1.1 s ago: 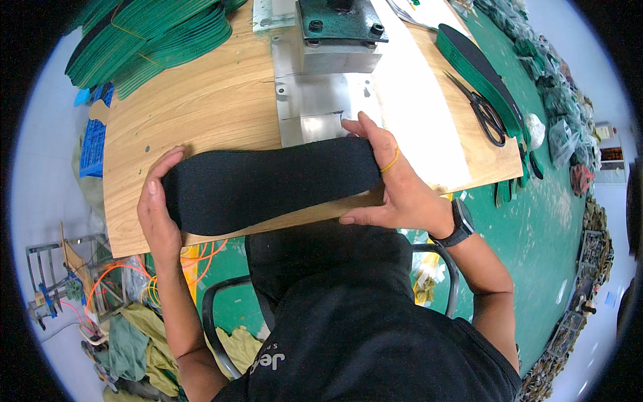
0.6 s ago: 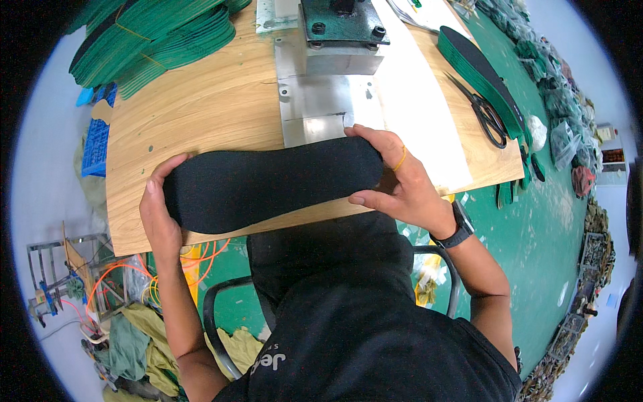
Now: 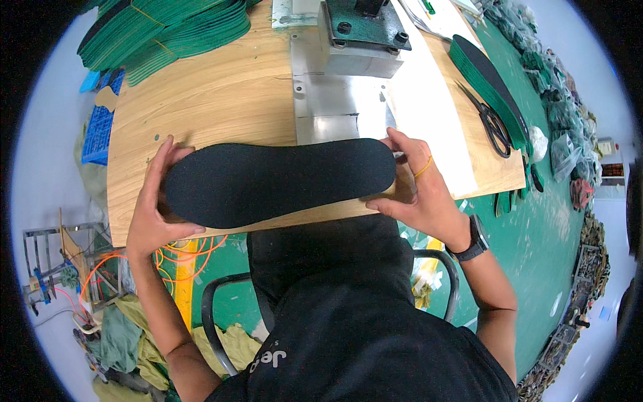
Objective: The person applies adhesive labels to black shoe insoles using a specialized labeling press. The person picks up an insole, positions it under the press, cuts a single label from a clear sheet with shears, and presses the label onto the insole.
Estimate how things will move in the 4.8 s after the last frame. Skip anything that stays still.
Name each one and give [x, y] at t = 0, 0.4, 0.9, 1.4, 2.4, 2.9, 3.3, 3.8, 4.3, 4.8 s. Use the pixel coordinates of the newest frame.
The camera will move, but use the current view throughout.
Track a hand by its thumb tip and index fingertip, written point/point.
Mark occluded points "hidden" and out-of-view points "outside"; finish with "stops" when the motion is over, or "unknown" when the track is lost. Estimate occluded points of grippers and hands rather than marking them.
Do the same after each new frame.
stack of black and green insoles: [279, 182] [274, 152] [276, 102] [278, 94] stops
black shears: [489, 121] [489, 121] [489, 121] [489, 121] [489, 121] [489, 121] [489, 121] [489, 121] [489, 121] [490, 134]
short clear label piece: hidden hidden [423, 184] [423, 184] [421, 164] [384, 177] [385, 177] [418, 175] [380, 172] [372, 181]
long clear label strip: hidden hidden hidden hidden hidden [439, 157] [421, 137] [410, 139] [399, 141] [399, 141]
left hand: [205, 232]/[172, 138] [204, 196]/[169, 115] [203, 142]/[184, 75] [208, 124]/[183, 63] [326, 171]/[334, 163] [376, 176]/[375, 181] [380, 176]/[374, 187] [418, 169]/[397, 192] [382, 169]/[389, 167] [374, 168]/[388, 176]
right hand: [375, 202]/[392, 129] [371, 160]/[382, 107] [359, 113]/[376, 83] [358, 104]/[377, 82] [431, 161]/[435, 150] [432, 186]/[447, 165] [422, 159]/[426, 136] [493, 131]/[497, 123] [499, 155]/[508, 137] [494, 145]/[496, 135]

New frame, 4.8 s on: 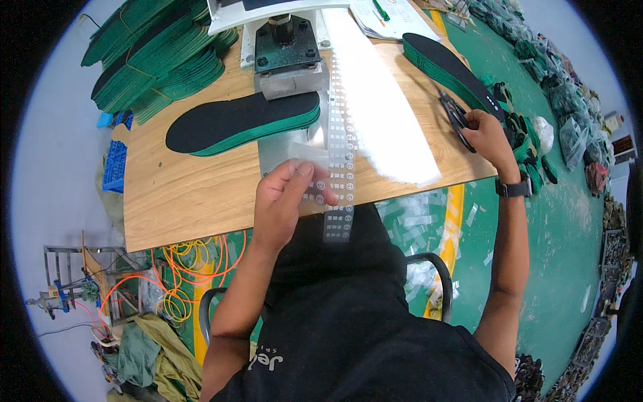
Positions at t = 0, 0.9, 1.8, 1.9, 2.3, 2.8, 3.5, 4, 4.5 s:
black shears: [457, 121] [394, 228] [369, 232] [368, 232] [379, 248] [492, 201] [446, 100] [443, 104] [438, 110]
short clear label piece: [312, 181] [306, 180] [315, 197] [313, 198] [327, 223] hidden hidden [295, 162] [293, 175]
long clear label strip: [341, 146] [341, 146] [341, 146] [341, 146] [341, 146] [340, 159] [362, 125] [358, 110] hidden
left hand: [305, 168]/[324, 174] [303, 184]/[314, 188] [314, 202]/[321, 206] [313, 202]/[320, 206] [336, 226]/[333, 234] [338, 216]/[330, 215] [389, 192]/[382, 187] [276, 159]/[302, 158] [271, 174]/[301, 160]
right hand: [464, 131]/[465, 121] [384, 275]/[388, 239] [372, 279]/[383, 242] [372, 279]/[384, 243] [378, 298]/[388, 250] [469, 208]/[475, 203] [447, 105]/[459, 90] [345, 36]/[353, 24] [304, 187]/[304, 187]

